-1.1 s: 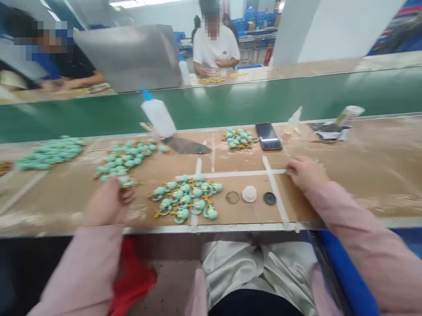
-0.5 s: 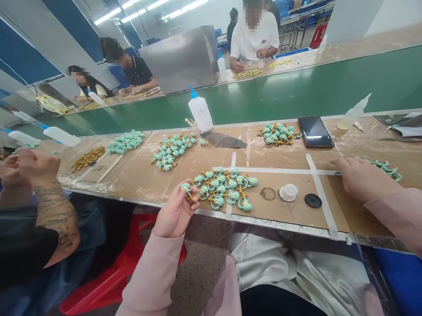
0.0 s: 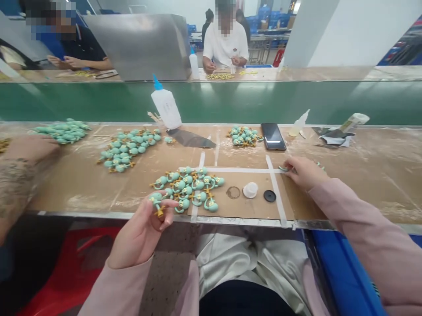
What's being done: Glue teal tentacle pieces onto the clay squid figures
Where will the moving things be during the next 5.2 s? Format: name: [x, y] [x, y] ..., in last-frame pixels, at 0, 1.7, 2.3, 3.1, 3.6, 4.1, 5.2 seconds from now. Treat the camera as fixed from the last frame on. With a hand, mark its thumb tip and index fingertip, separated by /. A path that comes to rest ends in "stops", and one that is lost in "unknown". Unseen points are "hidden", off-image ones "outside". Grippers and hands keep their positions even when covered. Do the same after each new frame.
teal clay squid figure with yellow legs: [157, 203] [166, 223] [248, 243] [235, 240] [221, 224] [234, 225] [250, 239]
curved teal tentacle piece: [283, 169] [301, 174] [264, 212] [270, 188] [257, 177] [260, 173] [299, 221]
left hand: [151, 201]/[162, 193] [163, 221]/[175, 212] [247, 243]/[261, 232] [234, 242]/[245, 224] [220, 223]/[228, 210] [236, 226]/[241, 216] [252, 235]/[260, 235]
right hand: [287, 171]/[284, 168] [310, 176]/[304, 178] [261, 220]/[252, 225] [268, 196]/[272, 198] [252, 181]/[260, 184] [257, 176]/[264, 179] [303, 223]/[308, 230]

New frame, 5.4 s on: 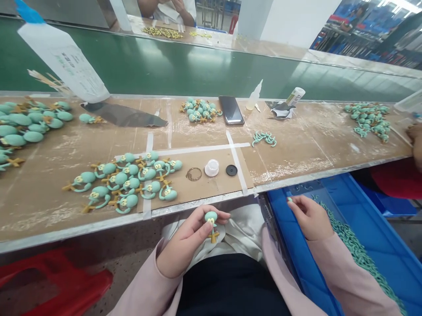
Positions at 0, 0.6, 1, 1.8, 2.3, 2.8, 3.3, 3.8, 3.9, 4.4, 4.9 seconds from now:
teal clay squid figure with yellow legs: [212, 224] [217, 224] [218, 222] [173, 228] [179, 223] [174, 225] stops
curved teal tentacle piece: [289, 200] [290, 197] [317, 188] [260, 160] [212, 158] [212, 158] [212, 159] [211, 159] [211, 158] [211, 159] [214, 165]
left hand: [214, 219]/[224, 216] [219, 220]/[225, 217] [219, 220]/[225, 215] [167, 224]/[185, 214] [176, 223]/[186, 206] [172, 225]/[182, 209] stops
right hand: [282, 203]/[286, 207] [290, 197]/[290, 203] [314, 188]/[315, 192] [256, 159]/[256, 169] [209, 159]/[217, 164] [210, 160]/[216, 163] [211, 161]/[216, 164] [210, 162]/[216, 166] [210, 162]/[215, 165] [211, 162]/[216, 165] [213, 167]/[223, 174]

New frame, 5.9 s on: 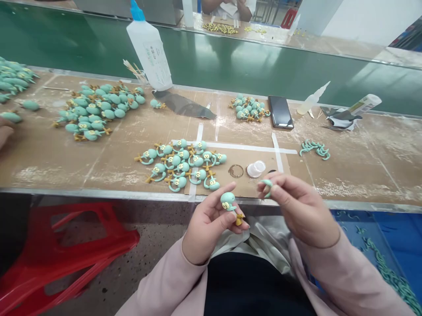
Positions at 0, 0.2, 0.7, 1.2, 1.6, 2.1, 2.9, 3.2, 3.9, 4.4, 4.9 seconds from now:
teal clay squid figure with yellow legs: [230, 206] [234, 205] [239, 208] [245, 216] [242, 215] [256, 239] [252, 243] [250, 242] [243, 231] [245, 229] [243, 225]
curved teal tentacle piece: [268, 186] [255, 199] [259, 209] [258, 219] [249, 224] [265, 262] [262, 265] [258, 264] [248, 254] [252, 249] [250, 242]
left hand: [237, 212]/[233, 184] [242, 214]/[232, 188] [249, 218]/[235, 195] [254, 227]/[245, 201] [254, 229]/[249, 207] [260, 270]/[262, 242] [259, 278]/[261, 251] [259, 279]/[262, 256] [243, 269]/[250, 232] [249, 258]/[253, 234] [250, 252]/[252, 228]
right hand: [273, 186]/[268, 192] [260, 200]/[253, 208] [263, 210]/[261, 221] [263, 223]/[260, 235] [262, 223]/[253, 230] [278, 278]/[266, 235] [266, 266]/[262, 242] [257, 258]/[259, 244] [250, 258]/[256, 235] [258, 248]/[260, 239] [256, 237]/[257, 230]

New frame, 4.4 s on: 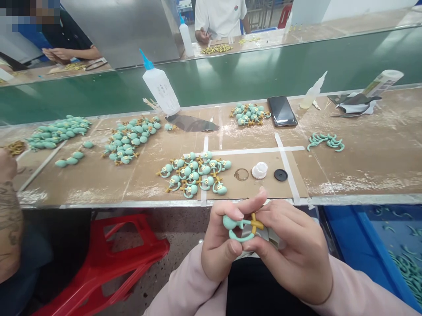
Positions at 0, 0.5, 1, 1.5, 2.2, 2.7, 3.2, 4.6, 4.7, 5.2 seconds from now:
teal clay squid figure with yellow legs: [237, 222] [236, 219] [238, 217] [166, 144] [171, 151] stops
curved teal tentacle piece: [241, 238] [239, 232] [241, 230] [199, 184] [172, 155] stops
teal clay squid figure with yellow legs: [127, 159] [127, 159] [127, 159] [127, 159] [120, 161] [128, 161] [139, 168] [197, 197] [202, 198] [201, 203]
curved teal tentacle piece: hidden hidden hidden hidden hidden [311, 147] [307, 143] [304, 161] [296, 161] [268, 158]
left hand: [236, 244]/[241, 225] [238, 240]/[240, 220] [243, 237]/[244, 217] [180, 152]/[178, 142] [129, 168]/[125, 162] [134, 159]/[128, 160] [140, 169]/[135, 165] [199, 194]/[201, 184] [205, 195]/[204, 184] [211, 208]/[205, 191]
right hand: [246, 237]/[251, 231] [247, 229]/[250, 224] [250, 224]/[246, 213] [279, 201]/[272, 198] unknown

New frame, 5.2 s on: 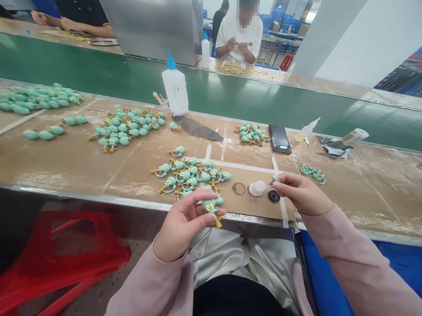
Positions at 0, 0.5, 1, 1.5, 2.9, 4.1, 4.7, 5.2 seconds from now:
teal clay squid figure with yellow legs: [212, 210] [211, 206] [216, 207] [216, 208] [215, 204] [238, 216] [241, 217] [251, 231]
curved teal tentacle piece: [274, 178] [269, 176] [267, 176] [266, 176] [268, 188] [251, 217] [246, 223] [252, 248]
left hand: [218, 217]/[215, 198] [215, 215]/[210, 197] [220, 215]/[217, 198] [220, 216]/[217, 200] [219, 207]/[216, 195] [242, 226]/[234, 202] [248, 238]/[242, 205] [250, 256]/[245, 227]
right hand: [274, 185]/[279, 189] [269, 180]/[274, 187] [265, 178]/[274, 186] [263, 179]/[273, 187] [267, 189]/[276, 196] [254, 225]/[250, 229] [257, 230]/[247, 229] [258, 257]/[254, 233]

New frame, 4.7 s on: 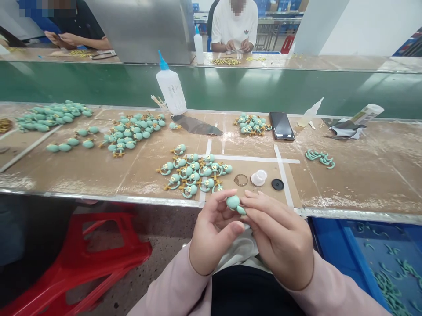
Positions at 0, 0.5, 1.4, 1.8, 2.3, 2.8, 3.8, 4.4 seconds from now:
teal clay squid figure with yellow legs: [233, 205] [238, 216] [252, 213] [258, 220] [255, 216] [252, 217] [248, 216] [246, 218]
curved teal tentacle piece: [241, 211] [242, 231] [255, 229] [263, 237] [258, 231] [256, 234] [252, 231] [249, 233]
left hand: [242, 224]/[236, 194] [240, 238]/[234, 212] [255, 235]/[248, 209] [265, 245]/[255, 218] [260, 236]/[254, 213] [257, 238]/[250, 215] [251, 238]/[246, 214] [248, 240]/[242, 218]
right hand: [253, 217]/[242, 216] [247, 239]/[248, 219] [258, 225]/[263, 224] [262, 232]/[271, 231] [261, 226]/[266, 228] [258, 227]/[265, 229] [251, 227]/[259, 223] [251, 227]/[258, 224]

